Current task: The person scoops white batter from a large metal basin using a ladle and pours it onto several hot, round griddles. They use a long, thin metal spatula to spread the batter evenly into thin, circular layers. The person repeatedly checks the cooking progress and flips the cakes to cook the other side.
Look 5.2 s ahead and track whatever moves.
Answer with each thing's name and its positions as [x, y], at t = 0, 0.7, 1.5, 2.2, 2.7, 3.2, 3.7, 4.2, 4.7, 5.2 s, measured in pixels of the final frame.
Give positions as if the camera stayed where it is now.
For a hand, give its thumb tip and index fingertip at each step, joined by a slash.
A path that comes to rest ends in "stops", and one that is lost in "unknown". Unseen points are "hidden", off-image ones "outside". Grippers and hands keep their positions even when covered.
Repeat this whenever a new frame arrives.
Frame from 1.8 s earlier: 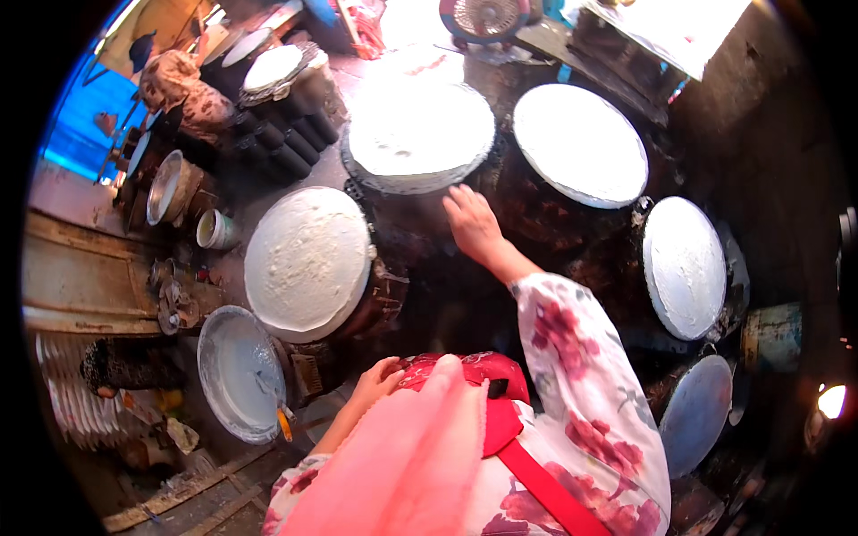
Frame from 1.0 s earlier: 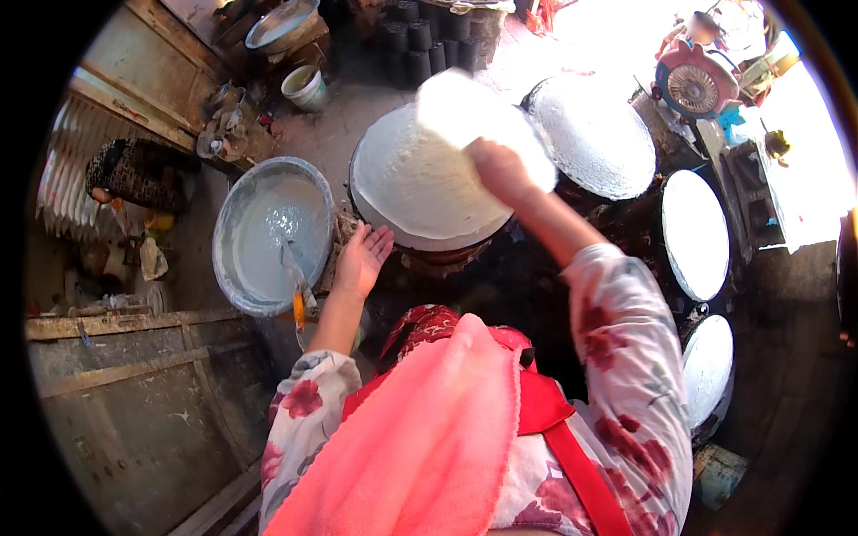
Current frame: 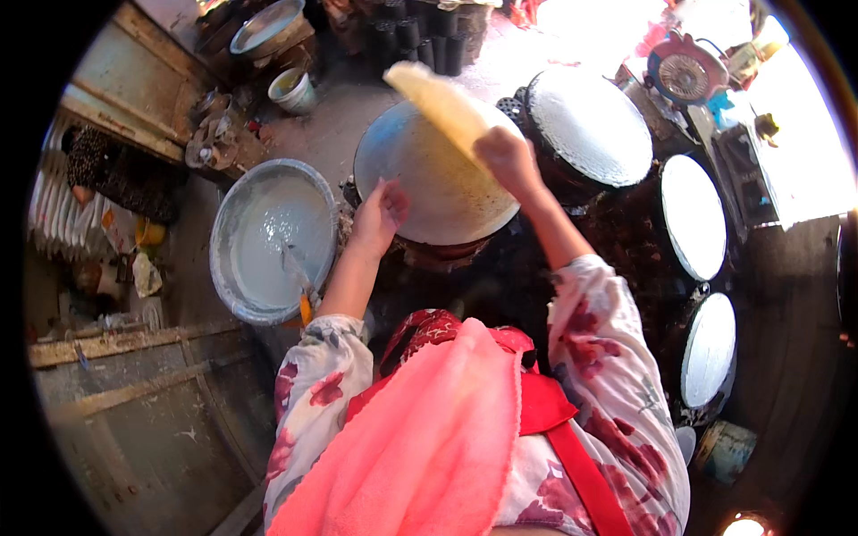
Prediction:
thin round white pancake: [445, 110] [651, 479] [518, 526] outside hidden hidden hidden hidden hidden hidden
metal ladle with orange handle: [300, 287] [300, 287] [300, 287] [300, 287] [303, 290] [301, 291] [243, 273] [280, 272] [301, 256] [299, 286]
long thin metal spatula: [303, 276] hidden hidden hidden [280, 279] [274, 281] [238, 241] [310, 229] [349, 232] [310, 269]
left hand: [379, 180]/[396, 183] [662, 145]/[678, 159] outside [381, 374]/[385, 365] [307, 314]/[326, 317] [311, 301]/[318, 309] [246, 301]/[254, 307] [291, 292]/[291, 298] [300, 288]/[293, 280] [298, 304]/[305, 310]
right hand: [481, 146]/[486, 150] [612, 455]/[611, 454] outside [448, 373]/[448, 376] [324, 300]/[335, 295] [355, 328]/[375, 326] [335, 302]/[354, 301] [398, 282]/[408, 288] [419, 287]/[424, 287] [376, 301]/[380, 316]

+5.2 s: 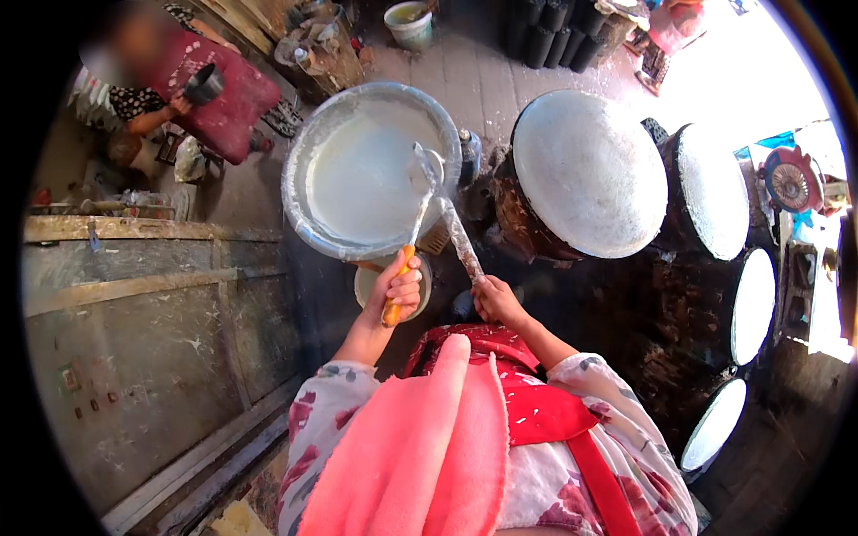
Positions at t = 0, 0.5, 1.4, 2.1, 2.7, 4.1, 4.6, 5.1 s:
metal ladle with orange handle: [414, 234] [346, 202] [579, 156] [577, 137] [535, 137] [487, 198] [473, 219] [471, 228]
long thin metal spatula: [453, 225] [401, 182] [635, 217] [637, 199] [611, 163] [594, 153] [591, 191] [589, 213]
left hand: [399, 251]/[408, 262] [340, 217]/[354, 227] [575, 172]/[587, 189] [574, 174]/[570, 149] [544, 177]/[530, 153] [496, 240]/[483, 242] [479, 265]/[469, 255] [477, 277]/[465, 262]
right hand: [480, 275]/[475, 291] [470, 267]/[472, 279] [604, 281]/[597, 283] [616, 256]/[617, 246] [606, 231]/[606, 224] [634, 223]/[630, 215] [652, 243]/[645, 235] [648, 272]/[645, 264]

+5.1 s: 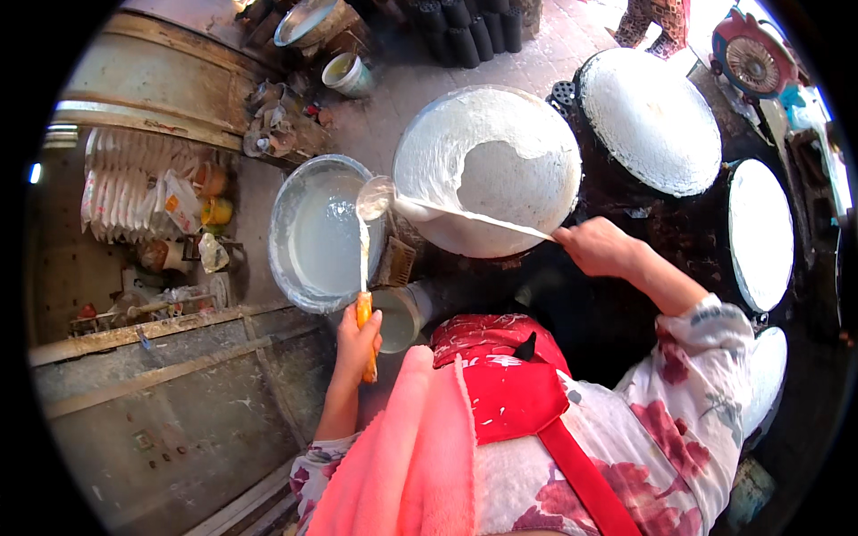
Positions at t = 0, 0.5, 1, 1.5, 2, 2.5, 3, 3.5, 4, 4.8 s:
metal ladle with orange handle: [365, 275] [373, 255] [372, 262] [385, 254] [395, 255] [402, 260] [404, 262] [392, 262] [399, 252] [375, 279]
long thin metal spatula: [480, 217] [521, 246] [481, 264] [546, 233] [535, 217] [542, 127] [499, 180] [554, 139] [487, 204] [393, 217]
left hand: [378, 313]/[373, 302] [384, 318]/[372, 295] [378, 307]/[382, 294] [384, 289]/[394, 280] [392, 287]/[402, 280] [398, 297]/[408, 291] [399, 295]/[412, 291] [391, 294]/[400, 290] [402, 278]/[404, 282] [364, 297]/[386, 296]
right hand: [575, 251]/[569, 244] [560, 334]/[565, 325] [500, 325]/[505, 326] [568, 300]/[566, 305] [567, 270]/[569, 276] [567, 182]/[569, 185] [545, 251]/[547, 249] [576, 209]/[577, 206] [521, 272]/[527, 273] [457, 285]/[469, 284]

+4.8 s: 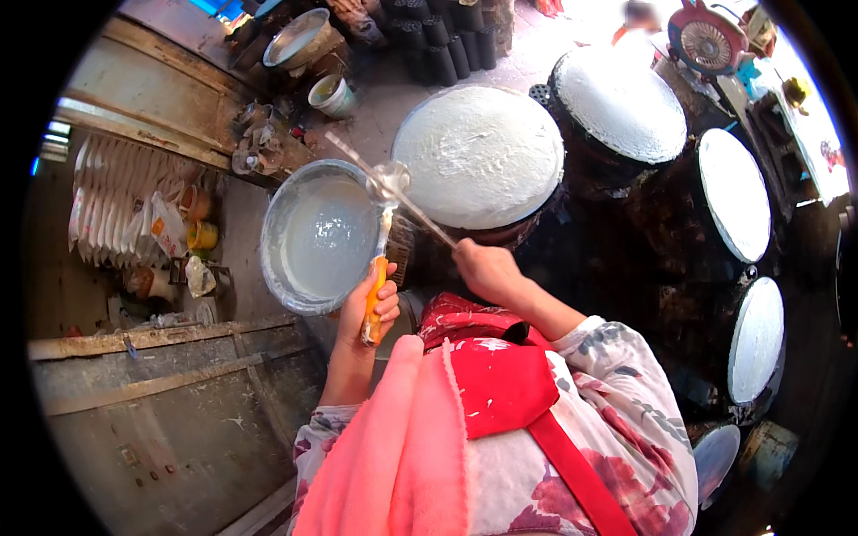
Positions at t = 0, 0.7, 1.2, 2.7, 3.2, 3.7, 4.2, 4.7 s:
metal ladle with orange handle: [381, 249] [314, 289] [323, 314] [323, 281] [253, 280] [243, 255] [280, 141] [592, 24]
long thin metal spatula: [395, 193] [460, 199] [496, 225] [448, 226] [422, 231] [445, 229] [514, 159] [660, 113]
left hand: [370, 268]/[391, 267] [314, 310]/[325, 302] [329, 332]/[338, 326] [315, 294]/[321, 298] [257, 299]/[265, 299] [247, 266]/[258, 270] [270, 153]/[286, 159] [567, 29]/[595, 45]
right hand: [460, 255]/[470, 254] [513, 257]/[521, 255] [511, 252]/[522, 253] [495, 300]/[501, 304] [469, 305]/[474, 308] [487, 305]/[491, 311] [544, 237]/[542, 245] [660, 169]/[655, 180]

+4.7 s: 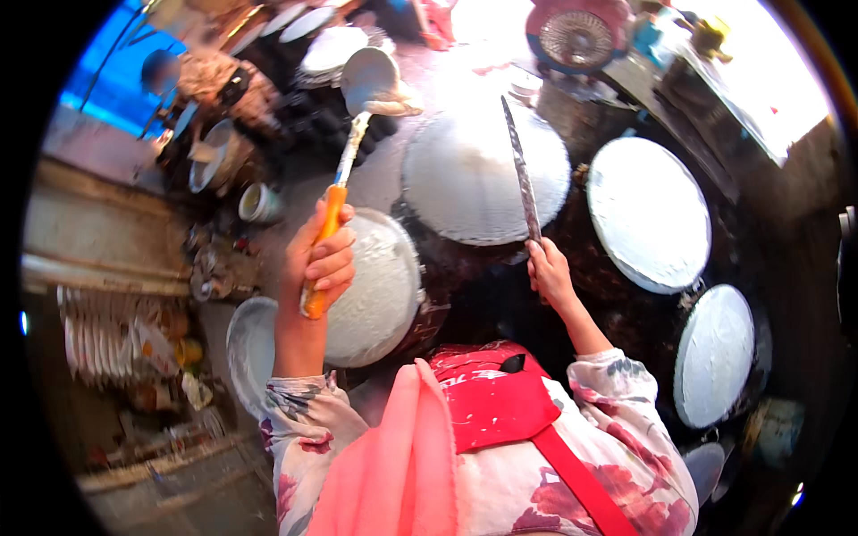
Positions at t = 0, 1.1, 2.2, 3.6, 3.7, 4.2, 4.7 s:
metal ladle with orange handle: [342, 177] [442, 157] [379, 219] [454, 274] [454, 274] [357, 248] [355, 264]
long thin metal spatula: [521, 172] [505, 162] [485, 158] [527, 224] [546, 238] [457, 222] [517, 226]
left hand: [317, 204]/[344, 212] [447, 192]/[433, 174] [394, 253]/[386, 253] [431, 335]/[418, 307] [437, 329]/[427, 300] [361, 288]/[369, 281] [353, 298]/[365, 294]
right hand: [532, 243]/[531, 256] [526, 219]/[527, 222] [543, 201]/[542, 200] [595, 255]/[602, 252] [611, 281]/[620, 279] [481, 279]/[480, 289] [533, 292]/[534, 298]

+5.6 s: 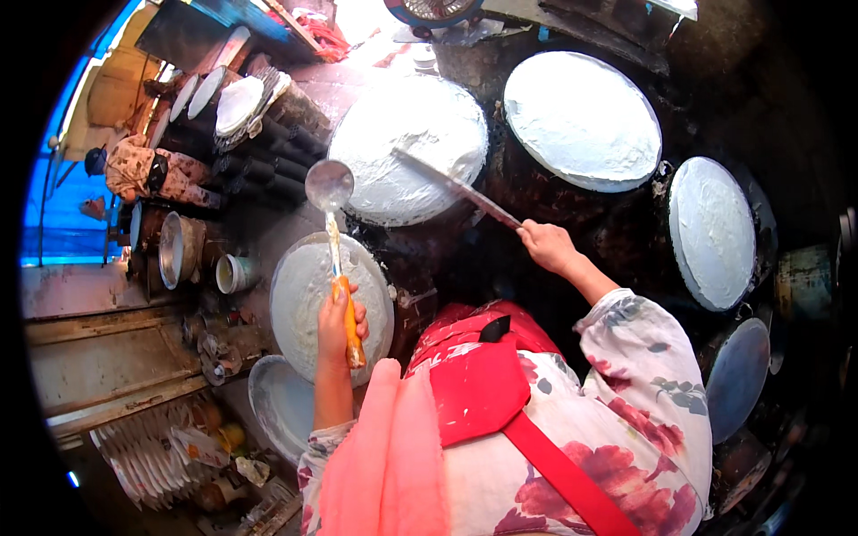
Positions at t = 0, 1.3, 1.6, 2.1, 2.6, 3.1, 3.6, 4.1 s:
metal ladle with orange handle: [337, 261] [353, 244] [349, 243] [357, 226] [342, 245] [309, 255] [323, 280] [371, 300]
long thin metal spatula: [460, 189] [431, 155] [435, 141] [423, 196] [374, 184] [417, 136] [400, 224] [487, 237]
left hand: [338, 290]/[354, 287] [358, 273]/[371, 272] [353, 265]/[365, 267] [371, 245]/[373, 252] [340, 279]/[361, 273] [307, 279]/[327, 266] [315, 305]/[339, 294] [354, 319]/[381, 319]
right hand: [517, 227]/[526, 231] [485, 184]/[487, 185] [485, 161]/[490, 163] [455, 234]/[465, 235] [428, 246]/[438, 246] [468, 167]/[472, 168] [476, 222]/[481, 220] [512, 288]/[520, 287]

